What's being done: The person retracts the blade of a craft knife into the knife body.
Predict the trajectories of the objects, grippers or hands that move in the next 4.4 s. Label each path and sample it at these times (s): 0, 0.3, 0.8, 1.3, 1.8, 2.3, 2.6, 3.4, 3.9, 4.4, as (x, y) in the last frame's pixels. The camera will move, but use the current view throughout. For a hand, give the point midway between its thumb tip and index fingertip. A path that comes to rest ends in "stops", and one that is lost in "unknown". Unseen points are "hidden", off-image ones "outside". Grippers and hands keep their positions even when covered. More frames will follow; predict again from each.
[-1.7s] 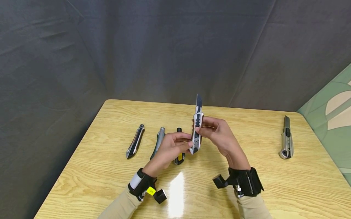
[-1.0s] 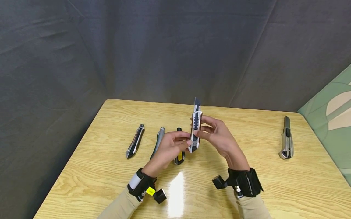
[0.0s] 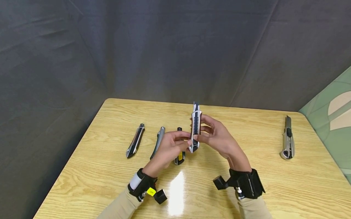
silver and black craft knife with ribbed track: (196, 128) (196, 128) (195, 128) (196, 129) (196, 129) (197, 131) (200, 133) (200, 141) (202, 143) (202, 144)
left hand: (196, 139) (195, 139) (195, 137) (195, 139) (196, 139) (197, 140) (198, 142) (188, 135) (185, 132) (183, 129)
right hand: (197, 128) (196, 127) (196, 128) (197, 132) (197, 133) (198, 133) (204, 128) (206, 135) (207, 136) (208, 138)

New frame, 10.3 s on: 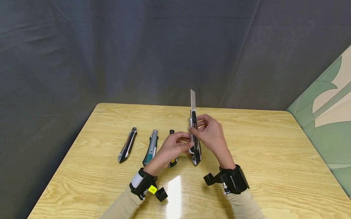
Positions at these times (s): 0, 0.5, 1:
right hand: (196, 125) (197, 119) (199, 117)

